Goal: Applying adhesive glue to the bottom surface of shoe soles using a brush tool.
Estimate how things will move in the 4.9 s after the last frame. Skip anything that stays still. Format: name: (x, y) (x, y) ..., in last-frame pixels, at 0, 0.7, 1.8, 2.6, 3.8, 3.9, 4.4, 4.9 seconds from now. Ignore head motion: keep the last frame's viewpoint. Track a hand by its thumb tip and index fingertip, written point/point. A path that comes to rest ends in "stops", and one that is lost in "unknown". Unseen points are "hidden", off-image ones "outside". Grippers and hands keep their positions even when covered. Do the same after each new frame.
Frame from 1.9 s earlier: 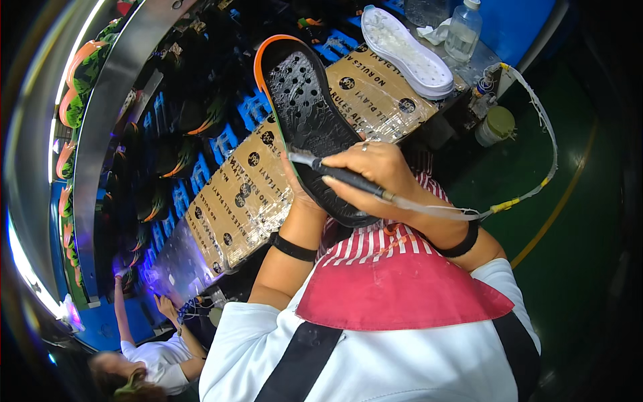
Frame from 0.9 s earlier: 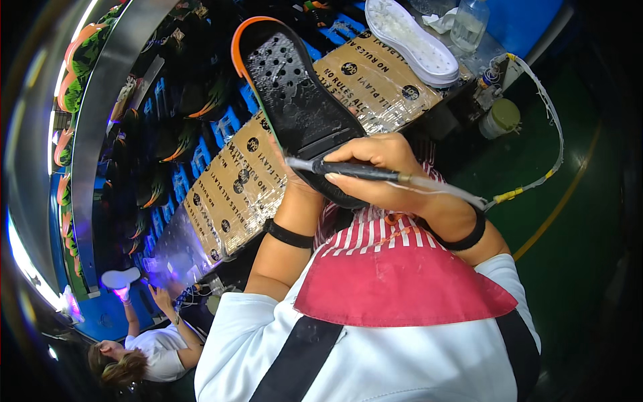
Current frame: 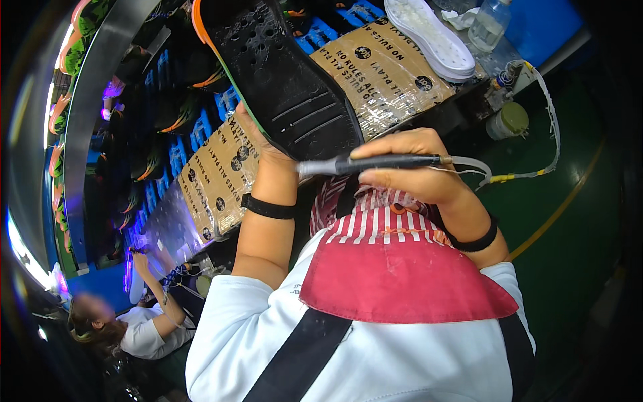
glue brush with black handle and feed tube: (370, 163) (361, 183) (368, 191) (363, 166) (416, 104) (421, 103) (437, 112) (435, 117)
black shoe sole with orange and green trim: (281, 82) (322, 85) (349, 137) (336, 135) (307, 118) (303, 107) hidden hidden
left hand: (243, 97)/(279, 63) (273, 73)/(313, 66) (348, 104)/(363, 106) (324, 101)/(339, 109) (261, 143)/(318, 127) (256, 134)/(315, 117) unknown
right hand: (365, 184)/(353, 163) (362, 200)/(350, 180) (368, 199)/(354, 188) (363, 178)/(355, 158) (408, 112)/(409, 95) (413, 110)/(412, 94) (431, 116)/(429, 101) (429, 123)/(428, 109)

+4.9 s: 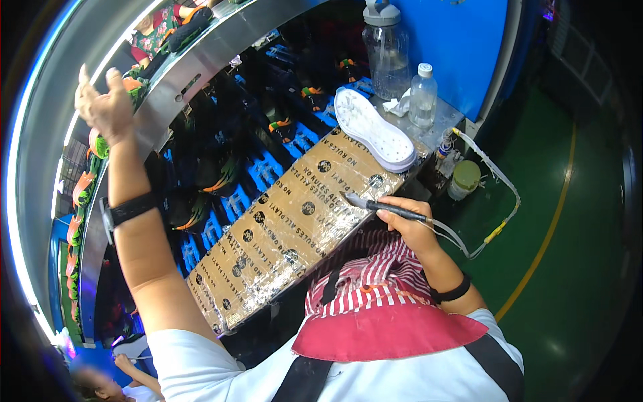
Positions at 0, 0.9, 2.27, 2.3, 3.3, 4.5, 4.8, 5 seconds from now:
glue brush with black handle and feed tube: (385, 207) (390, 212) (338, 241) (334, 247) (336, 255) (345, 285) (338, 279) (335, 277)
black shoe sole with orange and green trim: hidden (208, 150) (317, 197) (316, 198) (275, 194) (339, 214) (344, 229) (342, 231)
left hand: (114, 66)/(87, 66) (190, 173)/(234, 138) (296, 222)/(328, 213) (295, 221)/(327, 212) (251, 217)/(299, 193) (313, 208)/(329, 213) (326, 214)/(335, 222) (325, 216)/(333, 225)
right hand: (381, 213)/(379, 202) (387, 217)/(385, 208) (334, 245)/(333, 235) (332, 248)/(331, 239) (333, 263)/(325, 250) (347, 294)/(335, 285) (342, 287)/(331, 278) (337, 287)/(326, 277)

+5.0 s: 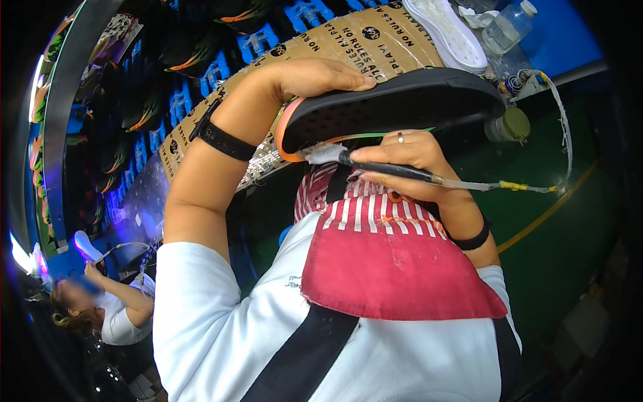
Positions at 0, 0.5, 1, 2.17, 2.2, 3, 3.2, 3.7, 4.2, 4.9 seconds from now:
glue brush with black handle and feed tube: (369, 166) (409, 130) (422, 100) (386, 91) (395, 83) (367, 118) (350, 128) (356, 161) (375, 163) (368, 177)
black shoe sole with orange and green trim: (387, 109) (294, 51) (338, 101) (345, 102) (345, 101) (323, 77) (324, 71) (297, 57) (283, 48) (330, 53)
left hand: (376, 82)/(373, 99) (261, 50)/(310, 36) (298, 93)/(343, 92) (301, 101)/(354, 86) (301, 100)/(355, 86) (278, 95)/(331, 85) (284, 96)/(333, 81) (261, 71)/(324, 45) (219, 70)/(290, 30) (263, 35)/(308, 31)
right hand: (366, 180)/(357, 163) (409, 150)/(408, 123) (416, 107)/(414, 93) (371, 84)/(381, 65) (377, 83)/(389, 63) (352, 132)/(357, 111) (343, 135)/(345, 119) (350, 174)/(345, 151) (367, 188)/(360, 159) (365, 193)/(357, 169)

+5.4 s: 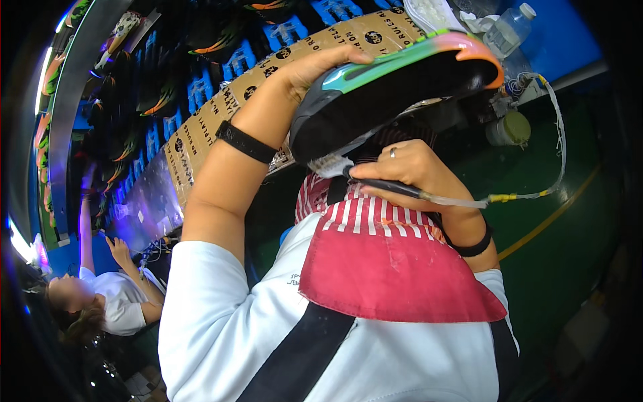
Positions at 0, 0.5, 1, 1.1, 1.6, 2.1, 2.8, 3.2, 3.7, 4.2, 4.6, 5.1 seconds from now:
glue brush with black handle and feed tube: (366, 179) (366, 178) (366, 177) (369, 182) (365, 176) (411, 109) (429, 110) (439, 115) (431, 121) (427, 129) (415, 131) (413, 131)
black shoe sole with orange and green trim: (387, 92) (371, 115) (352, 116) (345, 117) (324, 117) (339, 125) (325, 94) outside hidden hidden hidden hidden
left hand: (367, 52)/(373, 66) (375, 71)/(380, 85) (352, 73)/(363, 84) (344, 73)/(356, 83) (320, 73)/(328, 84) (318, 95)/(342, 106) (265, 103)/(333, 91) unknown
right hand: (366, 191)/(358, 175) (369, 190)/(360, 173) (370, 191)/(362, 175) (373, 192)/(363, 176) (366, 185)/(359, 172) (406, 114)/(406, 101) (419, 115)/(421, 97) (431, 117)/(429, 103) (424, 125)/(422, 110) (420, 134)/(419, 120) (409, 135)/(407, 122) (407, 136)/(405, 124)

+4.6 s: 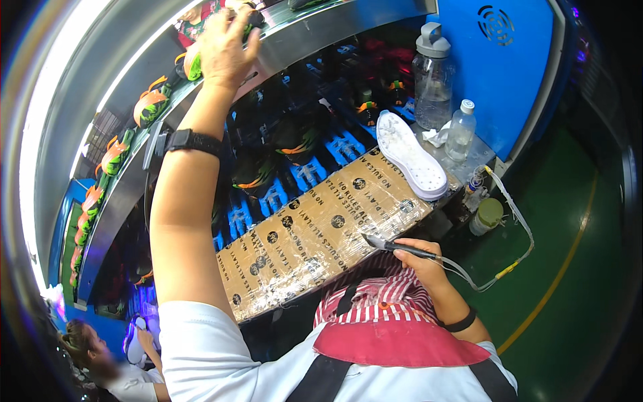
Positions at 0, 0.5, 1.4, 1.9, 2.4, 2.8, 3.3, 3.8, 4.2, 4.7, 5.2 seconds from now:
glue brush with black handle and feed tube: (401, 248) (400, 249) (399, 231) (378, 245) (357, 282) (357, 289) (364, 266) (359, 300) (366, 294) (363, 296) (365, 289)
black shoe sole with orange and green trim: (196, 60) (186, 95) (344, 205) (364, 219) (338, 211) (322, 210) (341, 212) (312, 208) (312, 199) (351, 210) (374, 226)
left hand: (257, 32)/(247, 8) (140, 116)/(142, 96) (322, 216)/(359, 213) (337, 236)/(372, 228) (323, 224)/(366, 222) (303, 226)/(350, 214) (317, 232)/(352, 223) (295, 226)/(345, 209) (288, 222)/(336, 209) (311, 222)/(339, 213) (345, 218)/(360, 227)
right hand: (397, 253)/(394, 243) (396, 253)/(394, 244) (394, 236)/(394, 225) (374, 249)/(375, 237) (352, 284)/(351, 273) (352, 295)/(347, 282) (363, 266)/(362, 256) (354, 307)/(350, 295) (361, 304)/(355, 289) (362, 304)/(355, 293) (365, 302)/(359, 290)

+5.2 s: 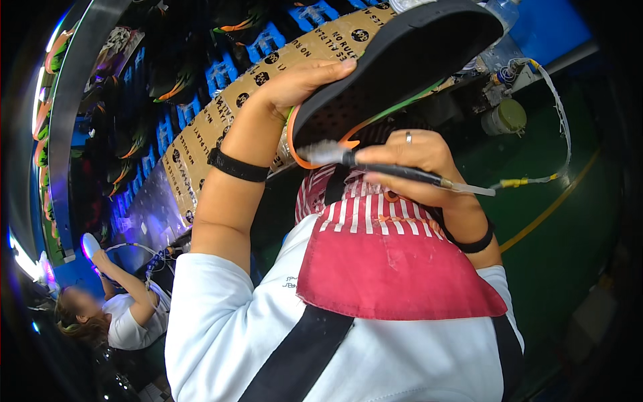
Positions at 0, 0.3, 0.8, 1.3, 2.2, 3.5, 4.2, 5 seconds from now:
glue brush with black handle and feed tube: (373, 165) (380, 184) (387, 150) (425, 106) (430, 70) (356, 99) (341, 172) (351, 169)
black shoe sole with orange and green trim: (387, 78) (390, 102) (357, 63) (325, 103) (353, 98) (320, 81) (274, 58) (289, 58)
left hand: (348, 61)/(365, 80) (366, 82)/(369, 103) (328, 53)/(348, 63) (328, 115)/(321, 81) (301, 99)/(369, 95) (265, 104)/(316, 85) (229, 86)/(281, 49) (218, 62)/(273, 36)
right hand: (371, 183)/(364, 164) (375, 194)/(366, 181) (390, 168)/(385, 143) (423, 121)/(423, 96) (413, 71)/(418, 58) (342, 118)/(347, 98) (333, 184)/(324, 157) (349, 190)/(337, 167)

